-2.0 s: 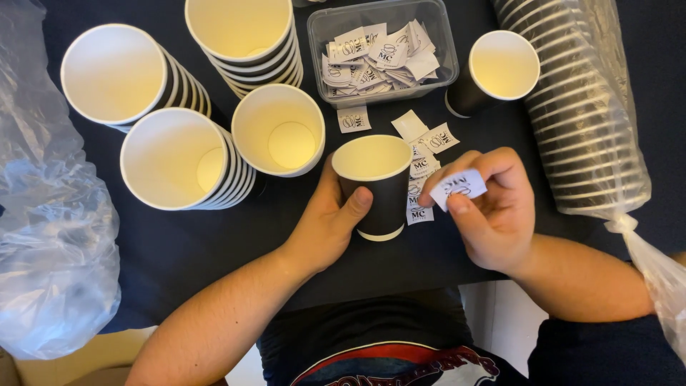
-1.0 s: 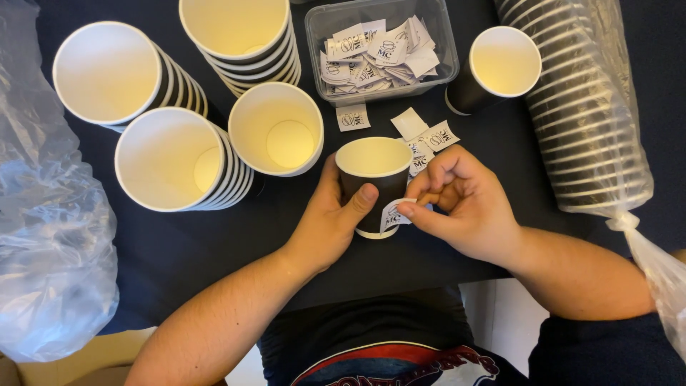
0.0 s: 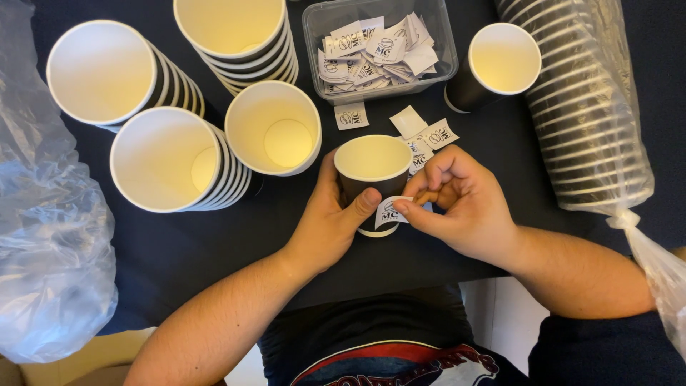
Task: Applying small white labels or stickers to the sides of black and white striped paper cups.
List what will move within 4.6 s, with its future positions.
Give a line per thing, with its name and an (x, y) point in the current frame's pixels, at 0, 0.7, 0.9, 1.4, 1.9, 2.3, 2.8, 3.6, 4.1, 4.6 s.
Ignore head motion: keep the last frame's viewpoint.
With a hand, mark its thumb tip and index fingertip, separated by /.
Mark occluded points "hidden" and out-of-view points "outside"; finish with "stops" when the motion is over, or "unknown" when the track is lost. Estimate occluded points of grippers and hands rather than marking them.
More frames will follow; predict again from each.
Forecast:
black paper cup with white interior: (374, 183) (375, 182) (377, 181) (381, 180) (399, 198) (399, 202) (399, 197) (301, 114) (267, 129) (267, 129)
white MC logo sticker: (391, 211) (391, 209) (394, 206) (394, 205) (409, 224) (405, 226) (407, 222) hidden hidden hidden
left hand: (379, 186)/(361, 141) (381, 187)/(364, 142) (383, 194)/(362, 142) (398, 204)/(369, 143) (401, 223)/(387, 160) (393, 217)/(390, 160) (397, 227)/(385, 153) (401, 222)/(391, 169) (396, 221)/(403, 192) (401, 232)/(401, 223)
right hand: (400, 208)/(432, 188) (398, 207)/(432, 188) (400, 203)/(435, 185) (400, 203)/(438, 191) (409, 212)/(443, 203) (443, 201)/(455, 211) (449, 213)/(460, 172) (313, 185)/(367, 85) (381, 119)/(400, 61) (378, 143)/(373, 126)

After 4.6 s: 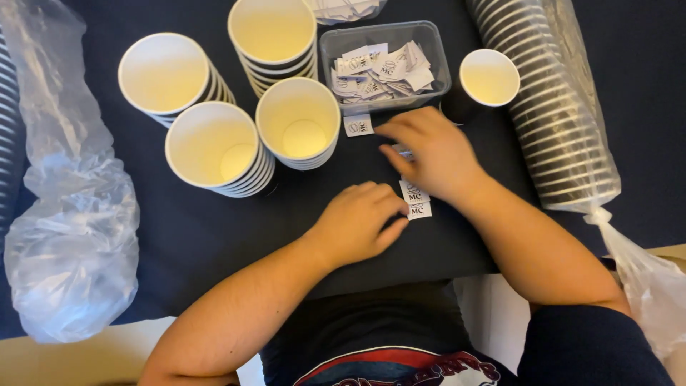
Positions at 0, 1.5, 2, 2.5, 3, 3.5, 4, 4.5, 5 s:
white MC logo sticker: hidden (392, 203) (396, 208) (398, 210) (397, 211) (399, 214) stops
left hand: (404, 223)/(403, 216) (394, 204)/(387, 204) (389, 210)/(391, 215) (372, 201)/(393, 213) (365, 206)/(394, 216) (369, 221)/(392, 226) (371, 219)/(393, 224) stops
right hand: (383, 144)/(380, 130) (394, 216)/(398, 215) (402, 228)/(400, 228) (402, 234)/(400, 232) (402, 236)/(400, 234) (401, 237)/(400, 238) (402, 238)/(401, 238) (405, 239)/(402, 241) (414, 237)/(403, 241)

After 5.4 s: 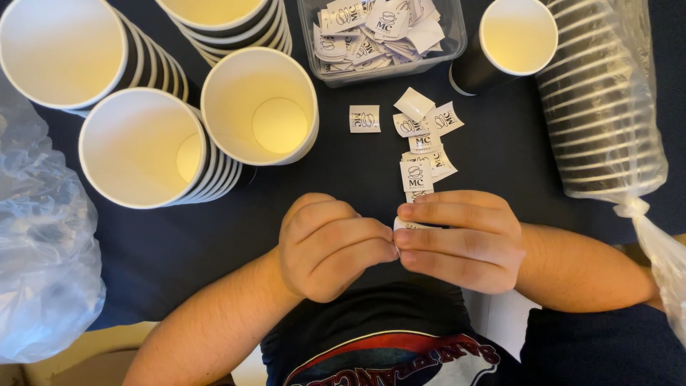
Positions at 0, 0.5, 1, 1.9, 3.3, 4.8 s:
white MC logo sticker: (402, 228) (406, 217) (422, 198) (420, 200) (390, 193) (438, 137)
left hand: (378, 240)/(397, 243) (392, 230)/(395, 218) (397, 209)/(403, 206) (400, 213)/(400, 213) (388, 203)/(390, 203) (304, 157)/(299, 133)
right hand: (412, 256)/(402, 258) (413, 229)/(419, 221) (420, 203)/(408, 163) (413, 208)/(402, 166) (400, 204)/(400, 195) (437, 137)/(444, 129)

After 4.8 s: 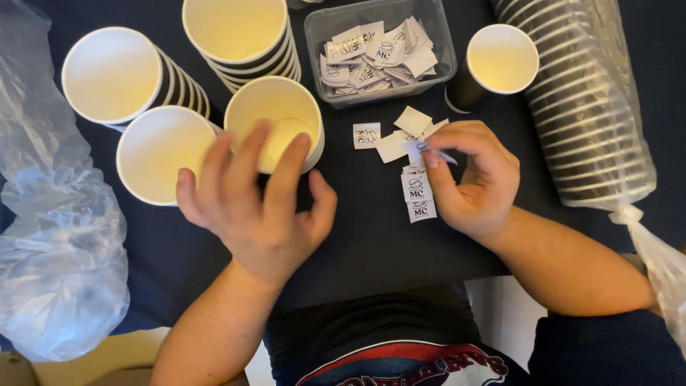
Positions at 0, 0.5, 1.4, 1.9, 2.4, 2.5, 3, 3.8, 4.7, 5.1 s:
black paper cup with white interior: (493, 68) (493, 68) (384, 175) (368, 185) (383, 187) (378, 188) (372, 187) (370, 180) stops
white MC logo sticker: (429, 150) (565, 31) (474, 167) (435, 187) (426, 195) (420, 191) (392, 213) (386, 222) (381, 211) (382, 209)
left hand: (308, 168)/(304, 148) (380, 237)/(399, 214) (393, 221)/(375, 154) (370, 218)/(355, 141) (373, 207)/(376, 148) (382, 206)/(383, 150) (364, 182)/(373, 145) (349, 164)/(360, 139) (345, 160)/(337, 131) (348, 167)/(344, 129)
right hand: (429, 150)/(434, 142) (504, 63)/(574, 25) (497, 194)/(489, 160) (440, 191)/(440, 180) (449, 186)/(450, 181) (434, 191)/(437, 183) (399, 215)/(406, 202) (392, 220)/(403, 214) (385, 208)/(397, 205) (384, 205)/(399, 203)

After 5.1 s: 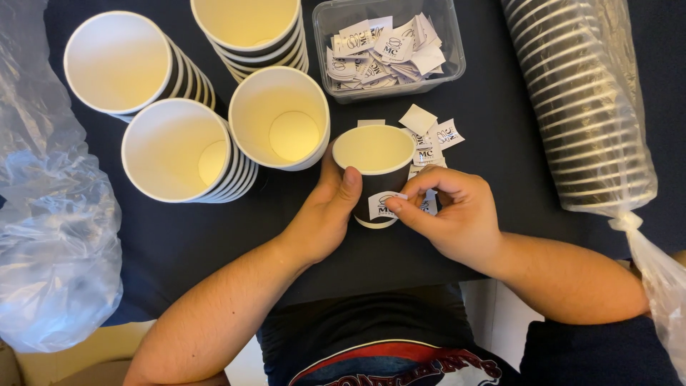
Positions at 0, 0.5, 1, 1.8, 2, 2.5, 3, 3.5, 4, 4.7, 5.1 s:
black paper cup with white interior: (375, 174) (381, 179) (406, 187) (405, 180) (407, 164) (284, 91) (275, 110) (269, 110) stops
white MC logo sticker: (386, 206) (393, 208) (413, 219) (410, 212) (407, 207) hidden hidden hidden hidden hidden hidden
left hand: (354, 162)/(349, 124) (363, 177)/(362, 131) (401, 226)/(371, 140) (410, 233)/(369, 129) (408, 235)/(363, 122) (385, 194)/(375, 145) (379, 189)/(378, 149) (378, 190)/(379, 152) (382, 193)/(383, 157) (400, 199)/(406, 184) (396, 198)/(402, 183)
right hand: (388, 202)/(403, 200) (390, 206)/(426, 184) (401, 220)/(453, 183) (454, 205)/(453, 165) (420, 202)/(473, 107) (301, 160)/(350, 36) (281, 175)/(292, 54) (270, 188)/(290, 53) (347, 137)/(364, 66) (441, 174)/(440, 145) (428, 160)/(430, 138)

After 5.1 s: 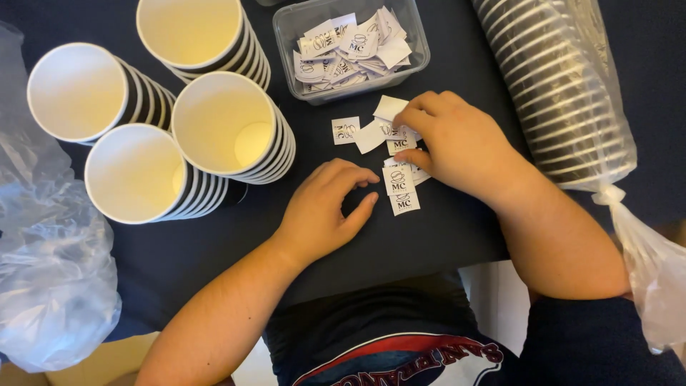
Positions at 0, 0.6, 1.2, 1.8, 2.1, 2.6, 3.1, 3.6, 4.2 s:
white MC logo sticker: hidden (412, 117) (358, 182) (369, 226) (366, 225) (368, 225) (366, 239) stops
left hand: (371, 195)/(376, 179) (367, 191)/(371, 177) (353, 183)/(346, 181) (356, 214)/(352, 209) (355, 219)/(354, 216) (359, 221)/(357, 221) (338, 213)/(353, 226) (343, 218)/(357, 230) (360, 233)/(358, 227)
right hand: (405, 153)/(405, 131) (412, 120)/(409, 108) (359, 194)/(371, 191) (364, 225)/(365, 229) (367, 231)/(369, 236) (371, 241)/(373, 244) (370, 249)/(373, 255) (371, 250)/(371, 258) (370, 249)/(373, 252)

